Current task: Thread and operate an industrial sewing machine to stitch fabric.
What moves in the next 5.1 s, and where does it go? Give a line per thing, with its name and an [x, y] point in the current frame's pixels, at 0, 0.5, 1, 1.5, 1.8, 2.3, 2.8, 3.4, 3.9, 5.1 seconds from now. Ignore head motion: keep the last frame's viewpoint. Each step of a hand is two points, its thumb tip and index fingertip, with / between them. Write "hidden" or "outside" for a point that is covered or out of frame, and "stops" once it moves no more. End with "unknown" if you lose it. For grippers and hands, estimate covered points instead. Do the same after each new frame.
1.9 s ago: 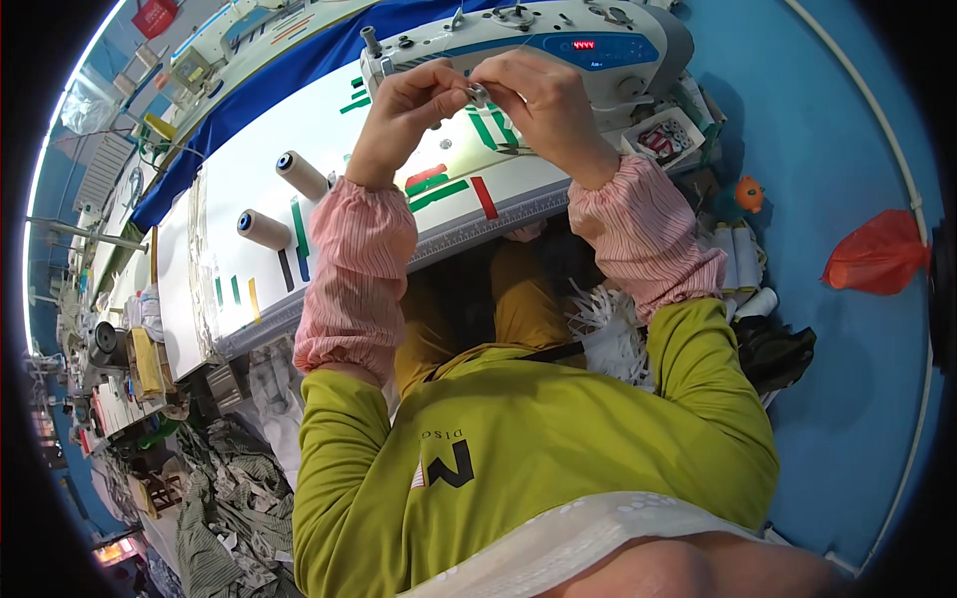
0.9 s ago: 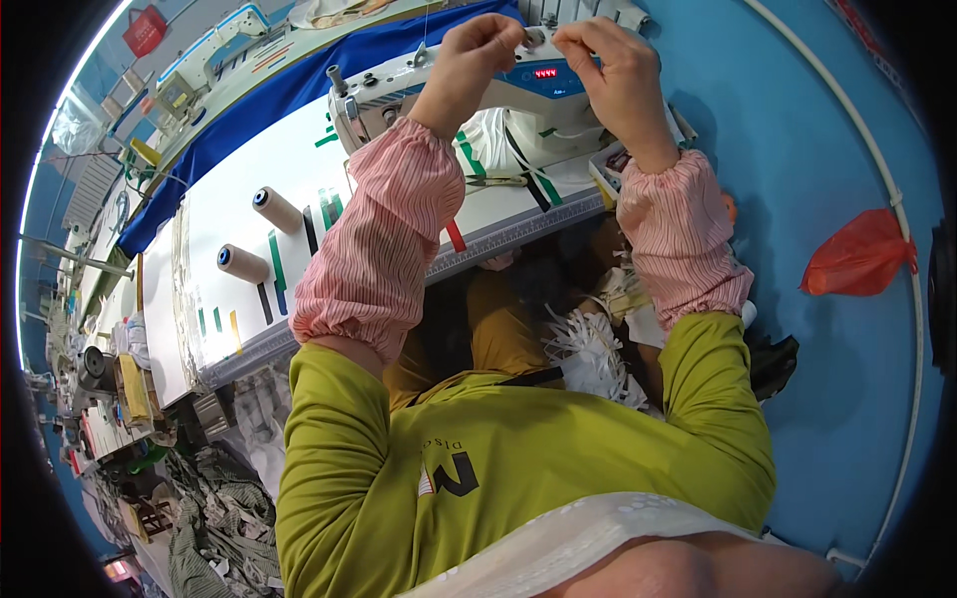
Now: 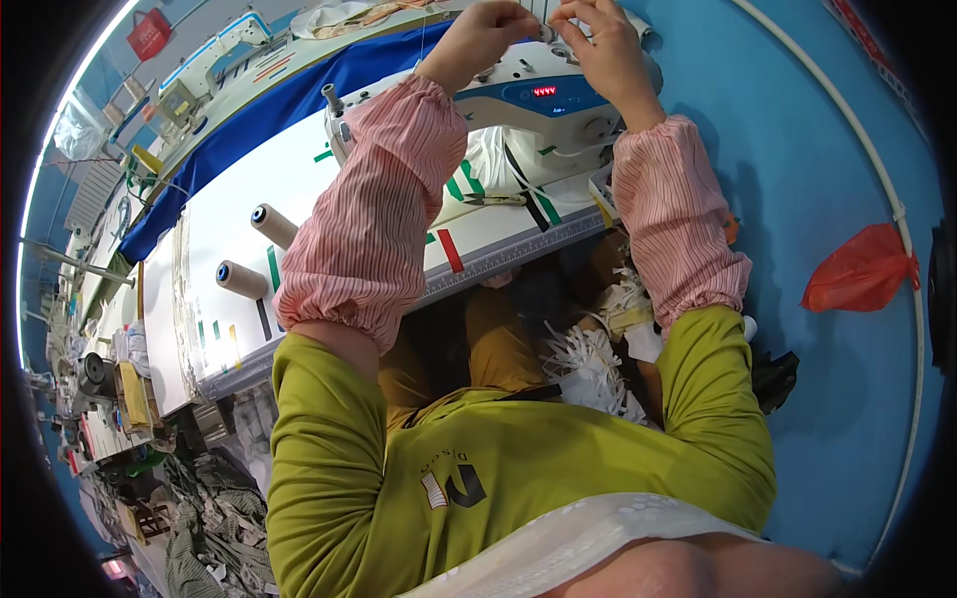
small metal bobbin: [547, 30] [533, 11] [516, 18] [481, 59] [479, 60] [503, 46] [497, 52] [488, 60] stops
left hand: [540, 20]/[539, 33] [525, 10]/[522, 18] [536, 47]/[547, 65] [528, 184]/[532, 209] [500, 226]/[504, 250] [368, 273]/[372, 279] [371, 228]/[369, 219] [377, 216]/[384, 211] [402, 192]/[392, 187] [330, 226]/[335, 231]
right hand: [565, 25]/[561, 19] [546, 22]/[542, 17] [522, 24]/[515, 12] [489, 63]/[478, 50] [504, 66]/[479, 54] [519, 47]/[503, 45] [535, 38]/[519, 25] [406, 198]/[421, 195] [464, 236]/[468, 235] [460, 224]/[463, 222]

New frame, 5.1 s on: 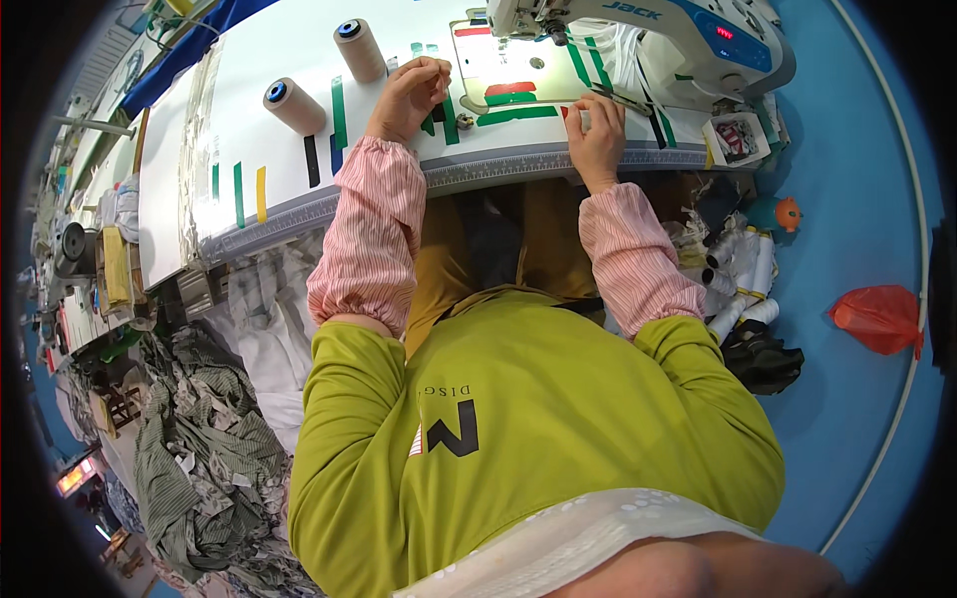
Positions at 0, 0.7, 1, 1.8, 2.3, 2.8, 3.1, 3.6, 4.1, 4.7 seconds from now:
left hand: [433, 65]/[437, 72] [438, 66]/[439, 74] [459, 73]/[457, 79] outside outside [441, 14]/[451, 11] [464, 102]/[488, 85] [471, 114]/[483, 101] [472, 119]/[487, 104] [471, 113]/[475, 108]
right hand: [576, 109]/[580, 108] [472, 138]/[466, 109] [477, 122]/[476, 86] [491, 98]/[490, 92] [490, 102]/[484, 94] [487, 99]/[487, 92] [485, 102]/[486, 94] [483, 110]/[482, 102] [480, 117]/[479, 109] [487, 114]/[485, 103]

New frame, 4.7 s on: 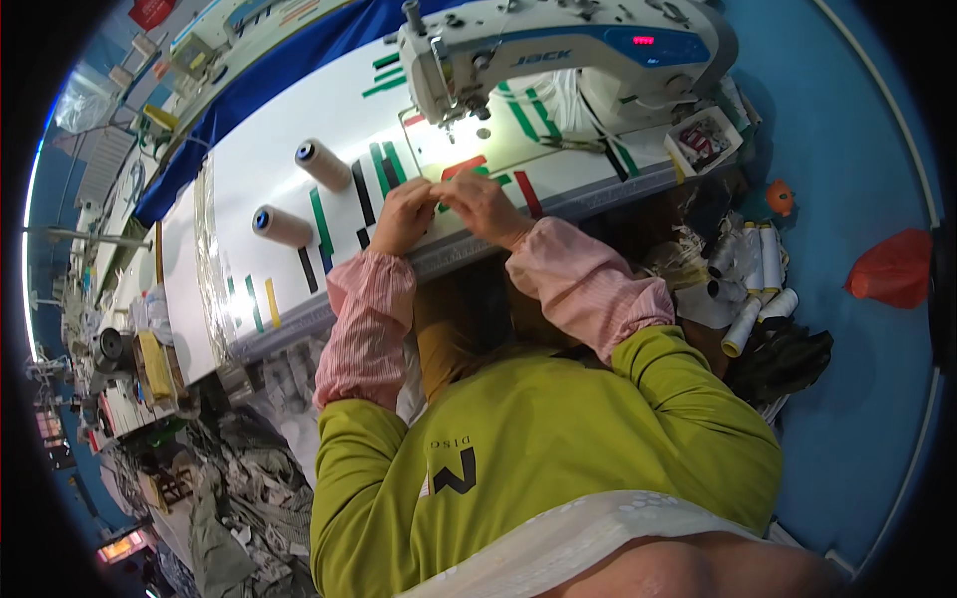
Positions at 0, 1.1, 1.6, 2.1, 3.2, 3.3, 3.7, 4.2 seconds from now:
left hand: [437, 196]/[439, 191] [425, 185]/[433, 181] stops
right hand: [447, 198]/[440, 189] [487, 188]/[490, 179] [487, 188]/[491, 178] [487, 188]/[491, 179] [489, 187]/[492, 179] [489, 187]/[491, 178] [491, 186]/[493, 179] [435, 233]/[428, 202]

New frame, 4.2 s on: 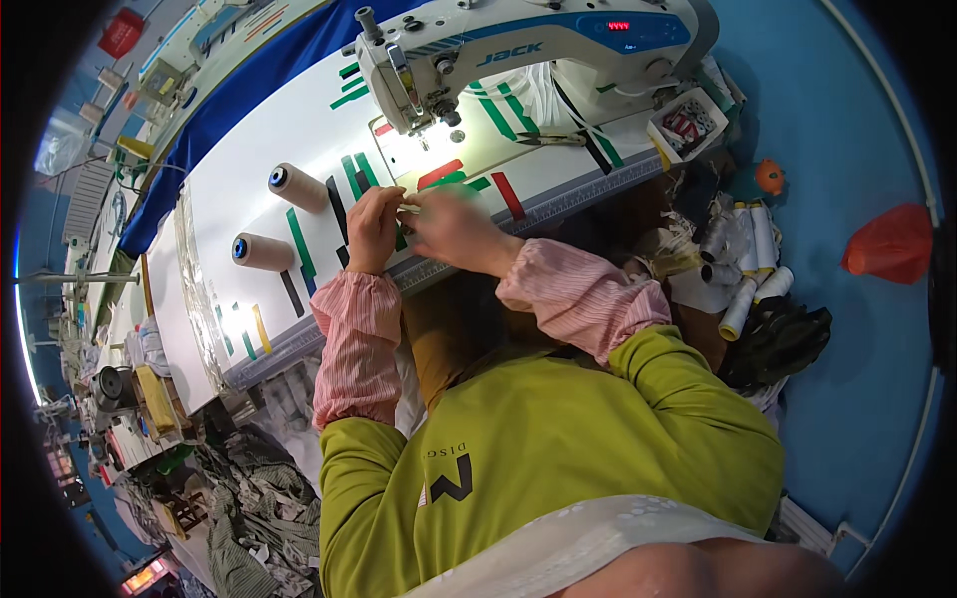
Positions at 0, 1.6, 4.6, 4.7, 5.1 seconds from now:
right hand: [414, 248]/[404, 218] [466, 199]/[457, 187] stops

